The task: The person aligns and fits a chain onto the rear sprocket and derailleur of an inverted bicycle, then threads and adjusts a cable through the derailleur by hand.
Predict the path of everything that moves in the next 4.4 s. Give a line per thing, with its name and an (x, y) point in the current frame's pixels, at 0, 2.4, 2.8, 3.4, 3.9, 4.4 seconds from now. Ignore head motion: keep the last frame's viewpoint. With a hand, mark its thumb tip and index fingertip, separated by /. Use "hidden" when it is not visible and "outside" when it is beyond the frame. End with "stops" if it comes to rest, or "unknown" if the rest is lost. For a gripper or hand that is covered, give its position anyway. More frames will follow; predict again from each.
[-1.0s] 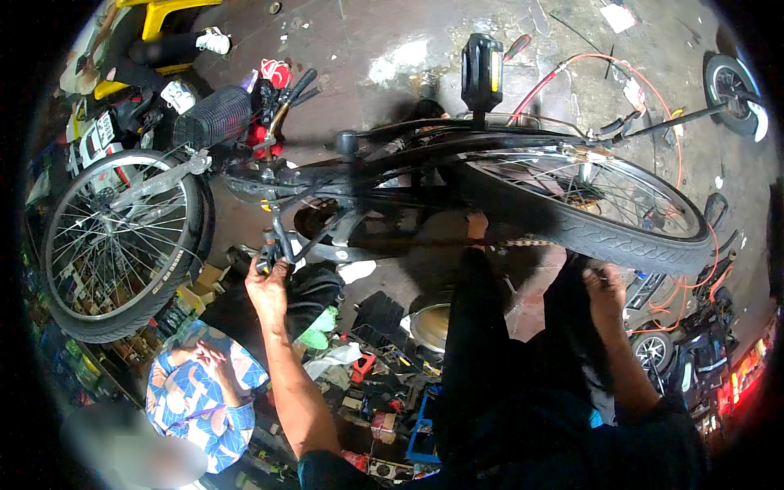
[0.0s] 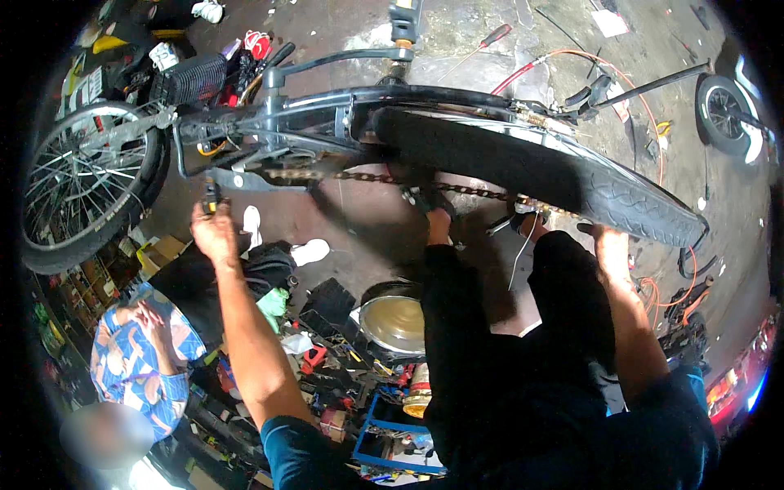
black bicycle pedal: (212, 197) (212, 257) (271, 247) (295, 261) (360, 266) (368, 239)
rusty bicycle chain: (429, 186) (506, 153) (505, 203) (494, 171) (497, 148) (495, 148)
rear derailleur: (534, 218) (573, 167) (569, 190) (562, 168) (577, 170) (581, 169)
left hand: (226, 201)/(214, 195) (225, 282)/(190, 264) (268, 277)/(235, 247) (291, 268)/(271, 249) (361, 276)/(292, 264) (367, 228)/(343, 217)
right hand: (593, 225)/(591, 215) (591, 190)/(593, 169) (626, 203)/(631, 182) (592, 189)/(593, 169) (581, 188)/(580, 169) (576, 182)/(575, 167)

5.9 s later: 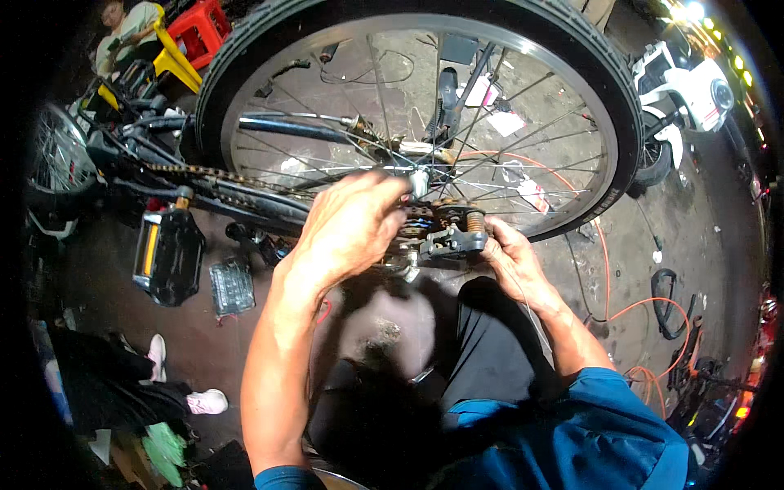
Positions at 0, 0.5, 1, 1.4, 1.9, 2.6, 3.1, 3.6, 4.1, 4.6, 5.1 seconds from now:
rusty bicycle chain: (282, 190) (310, 201) (423, 137) (377, 150) (313, 144) (314, 196) (331, 187) (384, 211) (293, 187) (341, 144) hidden
rear derailleur: (456, 239) (430, 237) (424, 221) (425, 213) (384, 210) (364, 237) (398, 234) (427, 235) (454, 234) (471, 208) (453, 220)
thin gear shift cable: (510, 294) (510, 294) (510, 294) (510, 294) (510, 294) (510, 294) (510, 294) (357, 272) (347, 311) (489, 300) (489, 300)
left hand: (400, 217)/(407, 194) (384, 227)/(397, 203) (393, 130)/(387, 118) (348, 146)/(346, 137) (274, 134)/(271, 117) (313, 153)/(311, 137) (297, 136)/(297, 146) (387, 176)/(353, 177) (429, 213)/(395, 200) (428, 214)/(394, 191) (389, 222)/(350, 208)
right hand: (475, 242)/(469, 220) (480, 247)/(479, 225) (493, 218)/(498, 190) (472, 189)/(464, 151) (384, 186)/(374, 149) (334, 176)/(337, 178) (452, 259)/(456, 240) (452, 258)/(449, 245) (451, 262)/(448, 249) (524, 292)/(528, 284) (507, 306)/(533, 307)

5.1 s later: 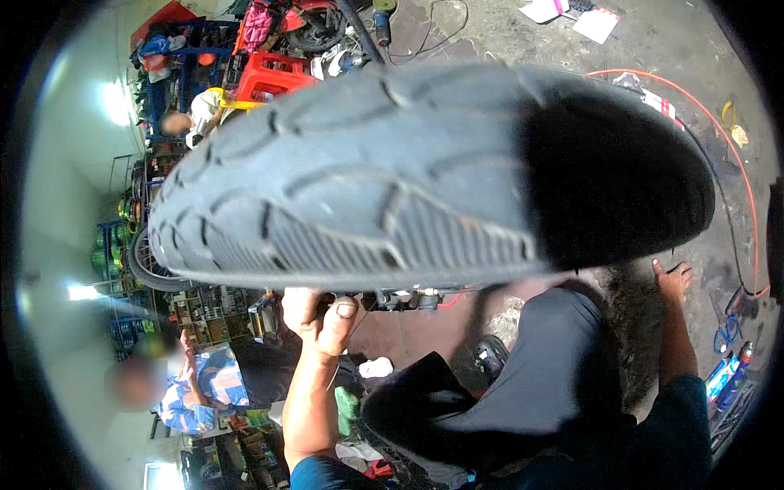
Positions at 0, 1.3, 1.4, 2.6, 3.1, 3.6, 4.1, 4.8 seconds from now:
rusty bicycle chain: hidden hidden hidden (347, 276) (336, 266) (340, 266) (338, 257) (350, 252)
rear derailleur: (394, 299) hidden hidden (409, 306) (409, 306) (415, 302) (416, 296) (418, 291)
left hand: (351, 303)/(339, 285) (324, 307)/(316, 293) (328, 303)/(320, 290) (373, 284)/(374, 281) (361, 267)/(356, 259) (361, 259)/(364, 265) (358, 264)/(363, 252) (367, 255)/(374, 251)
right hand: (657, 263)/(686, 262) (653, 272)/(684, 271) (656, 273)/(686, 273) (658, 261)/(691, 256) (543, 307)/(543, 282) (467, 269)/(463, 251) (468, 258)/(462, 243) (490, 265)/(485, 242)

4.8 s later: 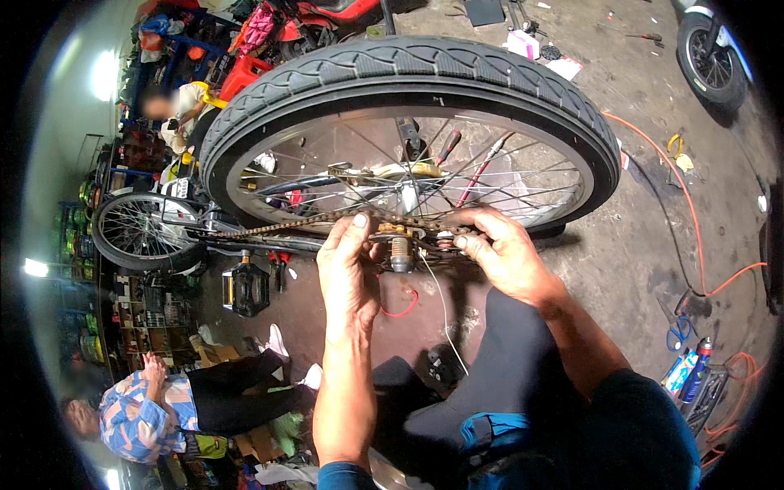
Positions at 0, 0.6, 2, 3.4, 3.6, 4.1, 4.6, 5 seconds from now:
rusty bicycle chain: (343, 217) (366, 209) (356, 208) (318, 219) (319, 215) (393, 177) (351, 229) (447, 208)
rear derailleur: (404, 249) (405, 248) (412, 243) (492, 242) (489, 238) (461, 208) (412, 238) (402, 239)
left hand: (360, 219)/(364, 220) (348, 206)/(355, 207) (378, 212)/(380, 215) (369, 246)/(359, 220) (368, 244)/(363, 222) (400, 272)/(405, 254) (421, 274)/(411, 257) (407, 273)/(396, 256)
right hand: (462, 238)/(457, 221) (459, 238)/(451, 227) (477, 245)/(470, 233) (515, 244)/(523, 228) (524, 233)/(528, 216) (501, 221)/(497, 201) (473, 238)/(460, 221) (472, 225)/(455, 208)

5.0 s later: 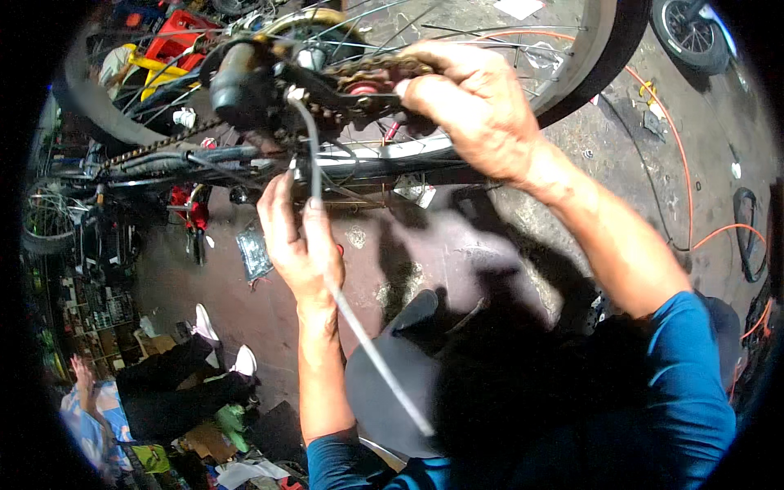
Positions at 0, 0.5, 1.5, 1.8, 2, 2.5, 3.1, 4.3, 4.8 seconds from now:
rusty bicycle chain: (368, 65) (343, 65) (92, 55) hidden (96, 49) (84, 67) (141, 32) (115, 134) (175, 113)
rear derailleur: (270, 92) (276, 105) (191, 93) (184, 91) (187, 102) (194, 104) (203, 108) (324, 92) (272, 98)
thin gear shift cable: (333, 288) (333, 288) (129, 264) (130, 250) (139, 251) (133, 215) (139, 231) (212, 299) (307, 261)
left hand: (311, 200)/(293, 173) (205, 68)/(211, 12) (97, 74)/(127, 29) (94, 79)/(131, 30) (113, 72)/(133, 38) (110, 69)/(137, 34) (157, 50)/(163, 25) (318, 97)/(334, 63) (141, 154)/(141, 132)
right hand: (412, 88)/(382, 72) (392, 86)/(378, 71) (313, 95)/(303, 99) (289, 96)/(290, 86) (300, 94)/(310, 90) (275, 69)/(306, 86) (378, 135)/(371, 127) (357, 136)/(364, 146) (386, 111)/(387, 79)

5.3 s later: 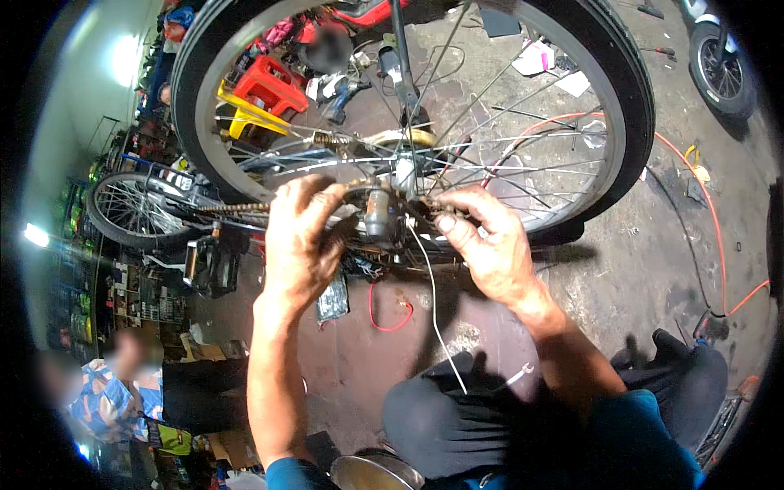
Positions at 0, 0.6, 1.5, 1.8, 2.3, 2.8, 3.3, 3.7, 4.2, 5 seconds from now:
rusty bicycle chain: (349, 187) (371, 214) (376, 210) (379, 203) (388, 203) (390, 195) (391, 196) (391, 192) (390, 198) (381, 203)
rear derailleur: (382, 214) (361, 238) (362, 236) (372, 225) (375, 233) (374, 230) (372, 228) (370, 224) (369, 223) (381, 229)
left hand: (341, 226)/(342, 187) (342, 214)/(330, 201) (320, 203)/(328, 189) (332, 194)/(342, 181) (338, 194)/(351, 175) (342, 189)/(350, 168) (334, 189)/(345, 168) (336, 178)/(345, 161) (340, 178)/(345, 164) (356, 211)/(331, 199)
right hand: (443, 222)/(442, 203) (421, 239)/(414, 213) (411, 244)/(404, 217) (426, 233)/(413, 206) (433, 230)/(428, 204) (444, 226)/(442, 201) (454, 233)/(454, 216) (452, 229)/(450, 218) (455, 230)/(450, 219) (451, 220)/(448, 210)

